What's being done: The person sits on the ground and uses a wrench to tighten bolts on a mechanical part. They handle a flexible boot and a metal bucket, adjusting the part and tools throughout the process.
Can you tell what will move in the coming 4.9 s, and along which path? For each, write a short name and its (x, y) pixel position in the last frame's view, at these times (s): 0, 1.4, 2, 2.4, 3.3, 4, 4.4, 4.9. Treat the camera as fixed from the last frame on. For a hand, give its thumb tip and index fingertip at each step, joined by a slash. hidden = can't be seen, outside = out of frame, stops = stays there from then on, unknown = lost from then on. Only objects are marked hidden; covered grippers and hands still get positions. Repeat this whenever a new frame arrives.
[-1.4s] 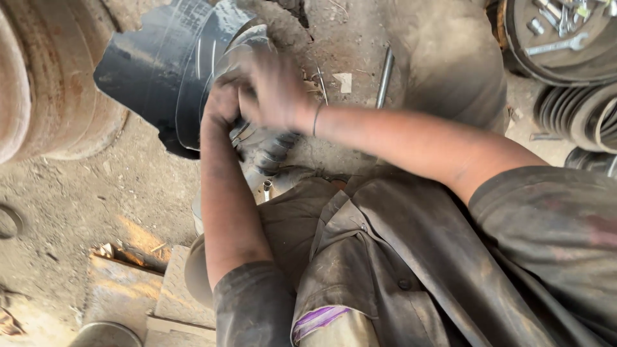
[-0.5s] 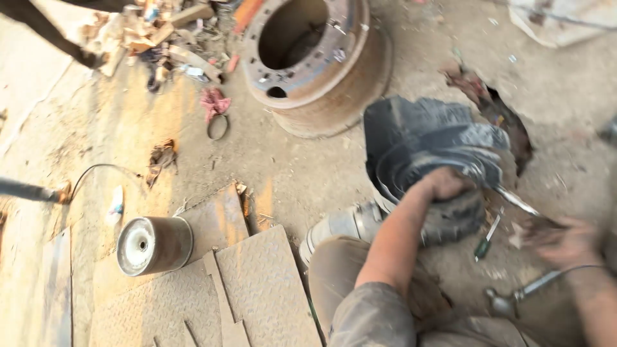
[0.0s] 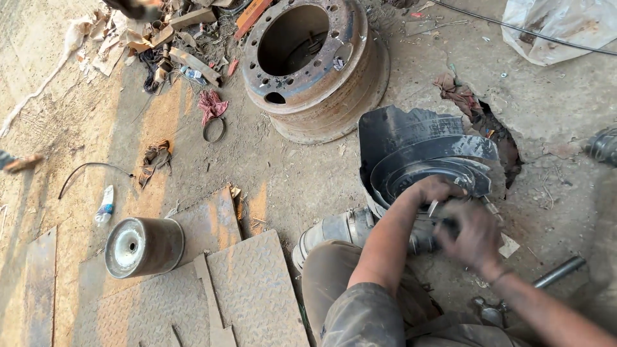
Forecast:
L-shaped metal socket wrench: (463, 204) (495, 223) (513, 148) (482, 213) (502, 209) (526, 205) (510, 166) (492, 225)
broken black plastic housing with ribbed rubber boot: (419, 181) (417, 179) (417, 179) (417, 179) (416, 177) (416, 176) (414, 176) (406, 172)
left hand: (470, 195)/(476, 193) (507, 229)/(514, 228) (514, 210)/(492, 172) (533, 290)/(534, 255) (445, 186)/(439, 174) (445, 188)/(436, 175) (442, 184)/(435, 175) (430, 187)/(425, 184)
right hand: (440, 226)/(449, 209) (481, 247)/(473, 250) (497, 132)/(513, 118) (419, 250)/(426, 241) (478, 254)/(474, 243) (524, 205)/(537, 222) (500, 128)/(517, 123) (465, 270)/(469, 259)

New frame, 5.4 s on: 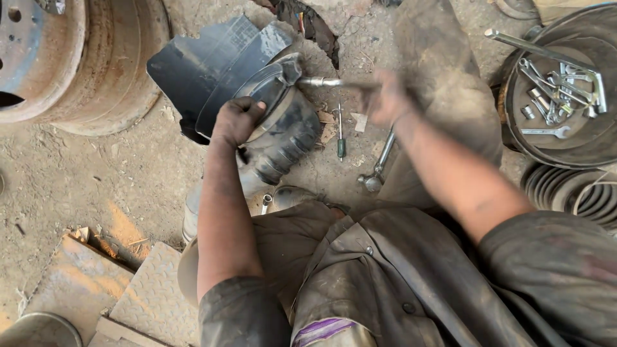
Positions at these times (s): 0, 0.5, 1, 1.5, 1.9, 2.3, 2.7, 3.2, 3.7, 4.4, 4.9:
L-shaped metal socket wrench: (347, 84) (302, 109) (342, 108) (362, 71) (367, 72) (368, 78) (370, 92) (379, 94) (363, 99) (355, 120) (343, 129)
broken black plastic housing with ribbed rubber boot: (241, 101) (242, 96) (244, 99) (243, 99) (244, 100) (250, 103) (264, 107) stops
left hand: (265, 105)/(260, 116) (262, 106)/(261, 112) (267, 104)/(264, 115) (267, 105)/(263, 113) (282, 108)/(259, 108) (300, 116)/(275, 119) (311, 124)/(290, 123) (290, 104)/(267, 106) (310, 109)/(287, 111) stops
right hand: (371, 68)/(357, 78) (251, 146)/(257, 127) (324, 146)/(331, 146) (361, 77)/(361, 77) (371, 100)/(381, 79) (380, 103)/(386, 92) (370, 112)/(372, 118) (378, 126)/(381, 130) (363, 133)/(369, 131) (332, 145)/(339, 146) (315, 153)/(318, 158)

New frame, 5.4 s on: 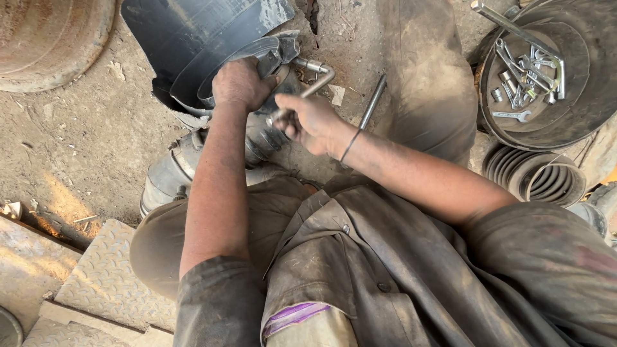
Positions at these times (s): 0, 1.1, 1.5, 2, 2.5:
L-shaped metal socket wrench: (313, 88) (310, 87) (320, 84) (330, 81) (342, 9)
broken black plastic housing with ribbed rubber boot: (224, 72) (223, 70) (241, 69) stops
left hand: (279, 83)/(254, 80) (283, 77)/(263, 52) (327, 75)/(326, 72) (339, 67)/(331, 53) (325, 66)/(315, 44)
right hand: (279, 104)/(282, 115) (281, 115)/(284, 118) (285, 127)/(288, 132) (326, 115)/(334, 112) outside

